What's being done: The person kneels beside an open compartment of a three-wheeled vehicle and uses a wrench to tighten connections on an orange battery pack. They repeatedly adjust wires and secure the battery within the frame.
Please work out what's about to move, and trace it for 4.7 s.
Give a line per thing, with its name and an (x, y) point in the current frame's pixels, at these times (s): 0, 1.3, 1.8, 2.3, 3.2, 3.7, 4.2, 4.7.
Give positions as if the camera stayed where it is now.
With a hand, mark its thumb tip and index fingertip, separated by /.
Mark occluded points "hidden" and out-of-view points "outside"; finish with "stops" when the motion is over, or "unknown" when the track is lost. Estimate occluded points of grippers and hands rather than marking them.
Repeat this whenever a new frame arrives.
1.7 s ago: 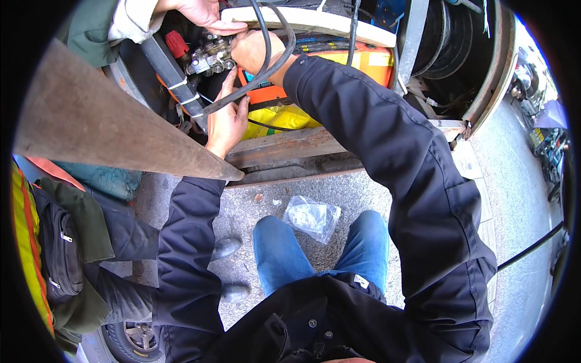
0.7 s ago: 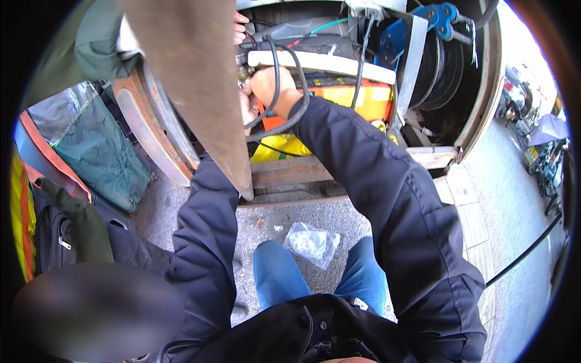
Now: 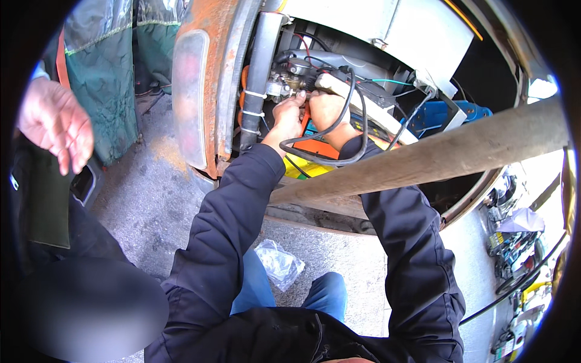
right hand: (313, 103)/(315, 103) (368, 108)/(366, 105) (358, 112)/(355, 110) (358, 110)/(357, 111) (355, 111)/(359, 114) stops

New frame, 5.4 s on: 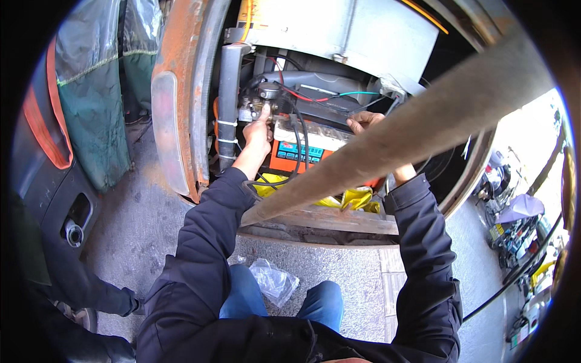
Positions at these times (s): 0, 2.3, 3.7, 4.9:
left hand: (267, 105)/(268, 119) (224, 96)/(228, 93) (244, 89)/(250, 93) (225, 118)/(223, 114)
right hand: (350, 123)/(351, 119) (390, 230)/(390, 229) (311, 218)/(312, 213) (303, 231)/(305, 226)

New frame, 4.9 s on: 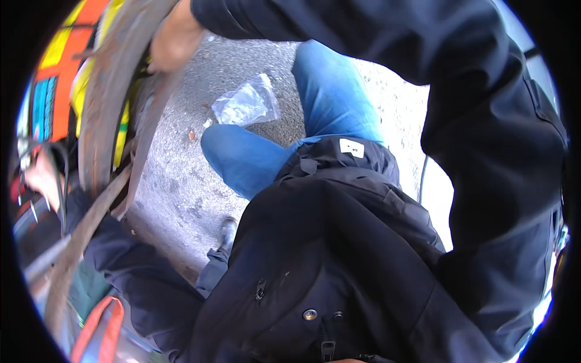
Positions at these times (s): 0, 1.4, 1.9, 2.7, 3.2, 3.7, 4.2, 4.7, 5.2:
steel adjustable wrench: hidden (378, 151) (377, 151) (377, 144) (383, 136) (392, 126) (378, 94) (336, 23) hidden
left hand: (43, 169)/(43, 164) (100, 240)/(102, 234) (94, 231)/(97, 224) (30, 175)/(32, 164) (21, 162)/(22, 146) (33, 155)/(31, 142) (23, 155)/(24, 144) (27, 148)/(29, 139) (30, 121)/(36, 118)
right hand: (158, 82)/(158, 71) (380, 176)/(388, 174) (380, 176)/(388, 171) (380, 170)/(384, 166) (391, 160)/(393, 160) (403, 140)/(408, 138) (396, 122)/(401, 118) (381, 55)/(375, 61) (20, 171)/(52, 171)

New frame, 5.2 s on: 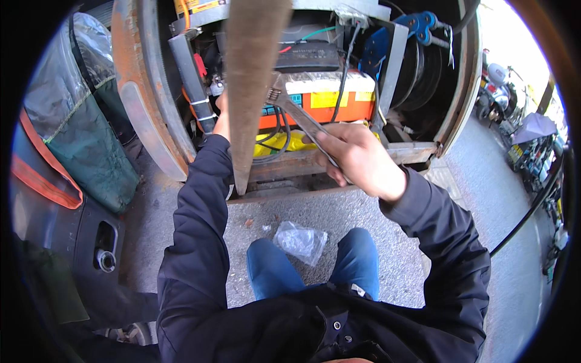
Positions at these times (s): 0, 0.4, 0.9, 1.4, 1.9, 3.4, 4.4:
steel adjustable wrench: (300, 116) (258, 89) (245, 87) (243, 89) (235, 83) (229, 78) (223, 83)
left hand: (238, 72)/(240, 79) (240, 73)/(241, 80) (221, 76)/(228, 82) (230, 77)/(239, 75) (235, 78)/(243, 74) stops
right hand: (324, 134)/(324, 161) (269, 104)/(275, 107) (248, 92)/(261, 99) (251, 98)/(264, 105) (244, 85)/(250, 94) (243, 59)/(247, 66) (228, 50)/(239, 58)

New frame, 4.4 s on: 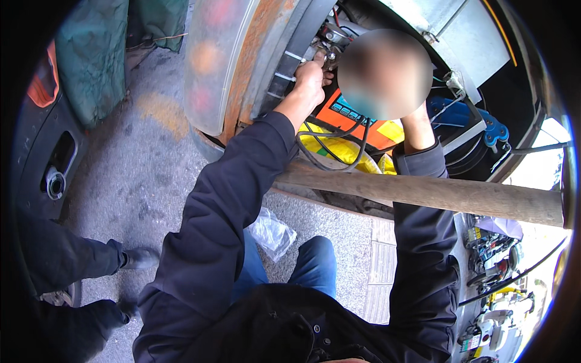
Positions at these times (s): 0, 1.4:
steel adjustable wrench: (334, 61) (352, 45)
right hand: (372, 41)/(367, 53) (372, 35)/(380, 44)

